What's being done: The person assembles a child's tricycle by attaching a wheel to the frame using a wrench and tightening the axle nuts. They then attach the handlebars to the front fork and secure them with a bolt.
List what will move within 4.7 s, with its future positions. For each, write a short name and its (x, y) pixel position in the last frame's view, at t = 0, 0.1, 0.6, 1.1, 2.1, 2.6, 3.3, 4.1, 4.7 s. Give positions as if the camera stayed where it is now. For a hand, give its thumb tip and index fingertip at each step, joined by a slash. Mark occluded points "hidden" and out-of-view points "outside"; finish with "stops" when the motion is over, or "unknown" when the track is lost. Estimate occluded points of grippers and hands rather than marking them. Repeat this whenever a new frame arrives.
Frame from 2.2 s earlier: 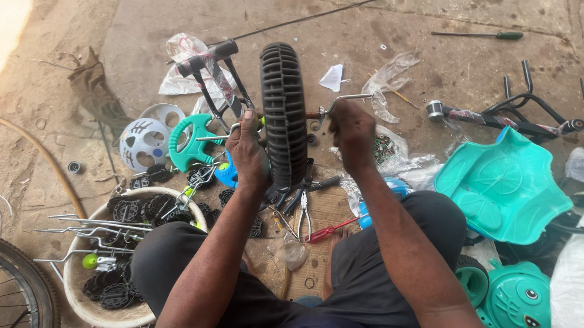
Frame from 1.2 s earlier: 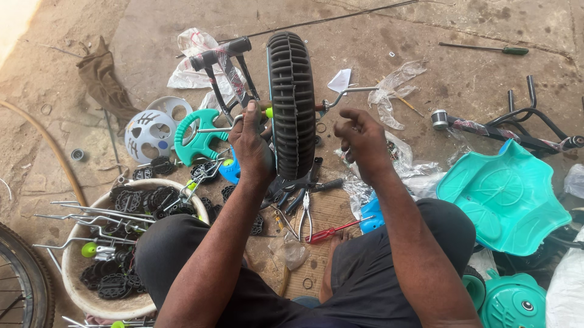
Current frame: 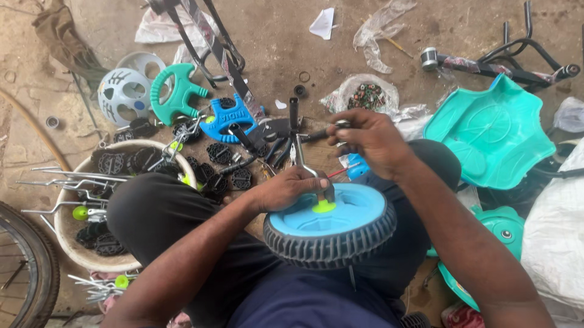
blue wheel with black tyre and crank axle: (329, 221) (334, 224) (331, 227) (334, 232) (334, 239) (339, 245) (330, 243) (311, 167) (239, 81)
small silver axle clamp: (342, 126) (331, 125) (309, 145) (293, 156) (285, 172) (298, 185) (314, 202) (266, 141) (185, 81)
left hand: (329, 182)/(332, 198) (330, 190)/(335, 202) (326, 203)/(329, 203) (329, 206)/(334, 202) (325, 213)/(327, 208) (289, 208)/(295, 195) (299, 201)/(310, 205) (247, 143)/(258, 139) (162, 83)/(171, 83)
right hand: (341, 133)/(332, 119) (331, 135)/(323, 121) (311, 152)/(301, 143) (302, 163)/(291, 148) (310, 184)/(279, 178) (317, 211)/(298, 210) (405, 210)/(393, 202) (367, 185)/(361, 178) (283, 71)/(276, 58)

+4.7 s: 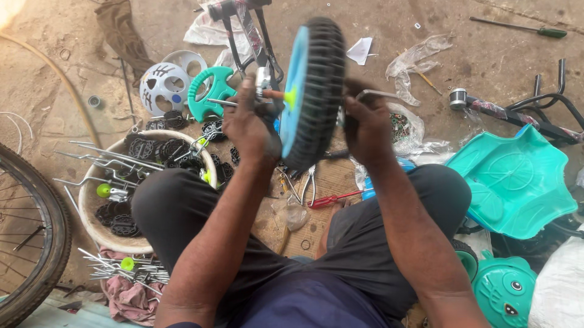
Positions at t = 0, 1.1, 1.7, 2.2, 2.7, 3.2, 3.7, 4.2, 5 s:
blue wheel with black tyre and crank axle: (312, 93) (304, 100) (299, 105) (299, 103) (299, 105) (295, 107) (298, 104) (333, 58) (335, 66)
black tricycle frame with fork and handlebar: (258, 50) (258, 50) (258, 50) (258, 50) (258, 50) (258, 50) (259, 60) (300, 92) (291, 85)
small silver axle clamp: (263, 82) (255, 111) (255, 116) (256, 116) (256, 116) (253, 119) (254, 116) (295, 50) (292, 60)
left hand: (244, 79)/(250, 81) (245, 107)/(255, 106) (241, 106)/(256, 110) (251, 108)/(254, 107) (255, 121)/(256, 112) (264, 131)/(255, 111) (269, 124)/(264, 113) (302, 65)/(300, 60) (288, 76)/(292, 61)
right hand: (354, 92)/(351, 79) (332, 100)/(322, 98) (326, 103)/(320, 93) (326, 99)/(317, 89) (316, 115)/(316, 113) (316, 115)/(316, 115) (318, 111)/(318, 101) (346, 90)/(353, 74) (350, 94)/(346, 90)

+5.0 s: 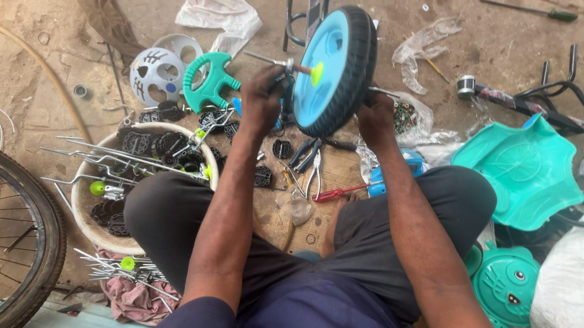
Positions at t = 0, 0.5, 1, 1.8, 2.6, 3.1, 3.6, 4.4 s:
black tricycle frame with fork and handlebar: (288, 96) (284, 102) (287, 103) (289, 105) (290, 104) (293, 103) (299, 107) (294, 105)
small silver axle clamp: (289, 67) (282, 64) (284, 68) (282, 76) stops
left hand: (286, 83)/(290, 68) (284, 73)/(292, 69) (285, 78)/(293, 70) (274, 82)/(290, 77) (282, 71)/(294, 72) (277, 69)/(284, 70) (280, 72)/(286, 73) (276, 74)/(286, 78)
right hand: (351, 99)/(346, 96) (350, 98)/(344, 98) (347, 99)/(342, 92) (347, 101)/(347, 80) (352, 96)/(355, 76) (372, 97)/(367, 87) (363, 89)/(358, 90) (349, 90)/(350, 85)

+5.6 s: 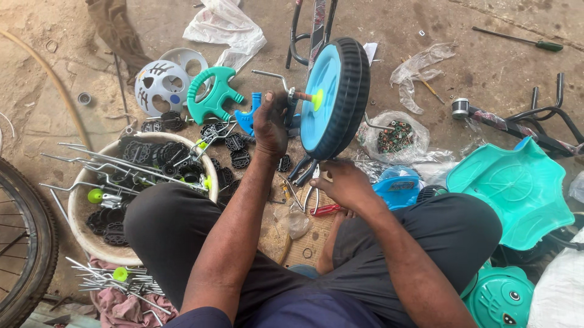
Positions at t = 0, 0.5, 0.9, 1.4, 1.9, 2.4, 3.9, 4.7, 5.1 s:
blue wheel with black tyre and crank axle: (335, 98) (346, 103) (347, 103) (350, 102) (339, 100) (338, 102) (343, 98) (342, 100) (339, 97)
black tricycle frame with fork and handlebar: (293, 117) (304, 122) (307, 123) (308, 124) (300, 118) (296, 121) (305, 121) (305, 125) (302, 124)
small silver axle clamp: (292, 94) (304, 96) (303, 97) (305, 95) (298, 95) (296, 98) (302, 91) stops
left hand: (268, 92)/(300, 94) (296, 103)/(309, 98) (300, 105)/(309, 96) (292, 96)/(308, 96) (278, 96)/(307, 97) (281, 97)/(303, 97) (296, 91)/(305, 95) (300, 91)/(306, 94) (298, 84)/(296, 83)
right hand: (310, 179)/(323, 167) (393, 133)/(404, 117) (402, 126)/(411, 108) (394, 134)/(402, 130) (388, 122)/(390, 122) (384, 104)/(384, 101) (388, 107)/(406, 103) (368, 122)/(369, 114) (363, 113)/(360, 103)

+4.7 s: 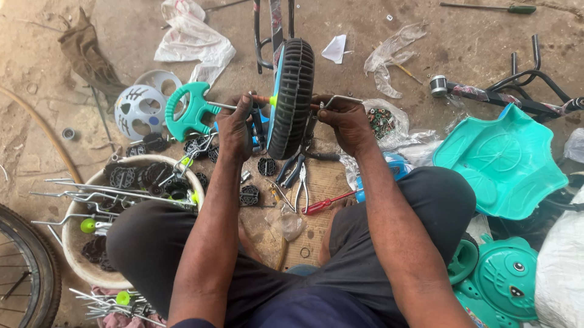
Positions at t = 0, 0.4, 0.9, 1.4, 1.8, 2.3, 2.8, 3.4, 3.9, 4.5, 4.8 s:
blue wheel with black tyre and crank axle: (290, 98) (288, 95) (288, 92) (278, 80) (266, 47) (242, 52) (245, 47) (259, 52) (304, 69) (312, 67) (312, 67)
black tricycle frame with fork and handlebar: (259, 129) (258, 129) (256, 128) (273, 145) (270, 140) (261, 144) (257, 145) (255, 151) (261, 159) stops
small silver axle clamp: (251, 95) (249, 95) (247, 96) (233, 93) (216, 59) (196, 66) (202, 58) (219, 59) (259, 65) stops
left hand: (246, 97)/(255, 99) (243, 92)/(243, 91) (236, 115)/(251, 100) (232, 98)/(248, 92) (222, 68)/(226, 57) (193, 76)/(206, 61) (204, 66)/(217, 63) (308, 133)/(289, 107) (321, 124)/(320, 120) (330, 121)/(324, 118) (328, 119)/(324, 111)
right hand: (320, 115)/(319, 107) (316, 106)/(312, 97) (308, 121)/(305, 107) (309, 94)/(303, 92) (289, 70)/(284, 63) (295, 58)/(271, 66) (286, 74)/(279, 69) (305, 81)/(299, 80) (343, 79)/(333, 78) (339, 97)/(338, 81) (338, 97)/(336, 82)

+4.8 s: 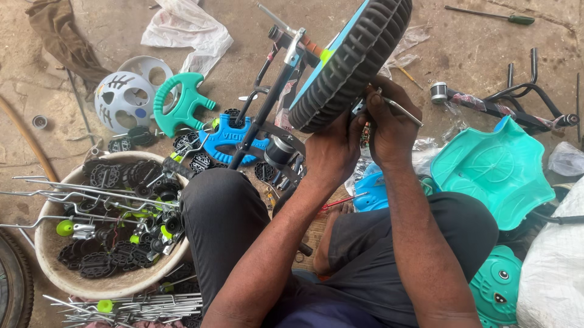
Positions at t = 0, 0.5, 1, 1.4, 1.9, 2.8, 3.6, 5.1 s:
blue wheel with black tyre and crank axle: (350, 60) (363, 80) (372, 78) (341, 59) (336, 39) (340, 13) (345, 22) (335, 35)
black tricycle frame with fork and handlebar: (280, 151) (284, 161) (286, 160) (286, 151) (304, 114) (334, 79) (326, 85) (320, 89)
small silver axle clamp: (295, 47) (307, 64) (315, 63) (292, 48) hidden hidden hidden hidden
clear plastic bag of nuts and bolts: (398, 135) (398, 135) (398, 135) (398, 135) (398, 135) (398, 135) (453, 58) (384, 102)
left hand: (363, 117)/(355, 107) (370, 134)/(364, 118) (376, 133)/(368, 121) (361, 115)/(355, 109) (367, 77)/(359, 77) (378, 60)/(371, 62) stops
right hand: (376, 95)/(373, 79) (388, 112)/(384, 98) (395, 110)/(397, 94) (407, 116)/(402, 99) (428, 111)/(430, 106) (383, 130)/(381, 125) (396, 127)/(399, 124) (340, 146)/(340, 134)

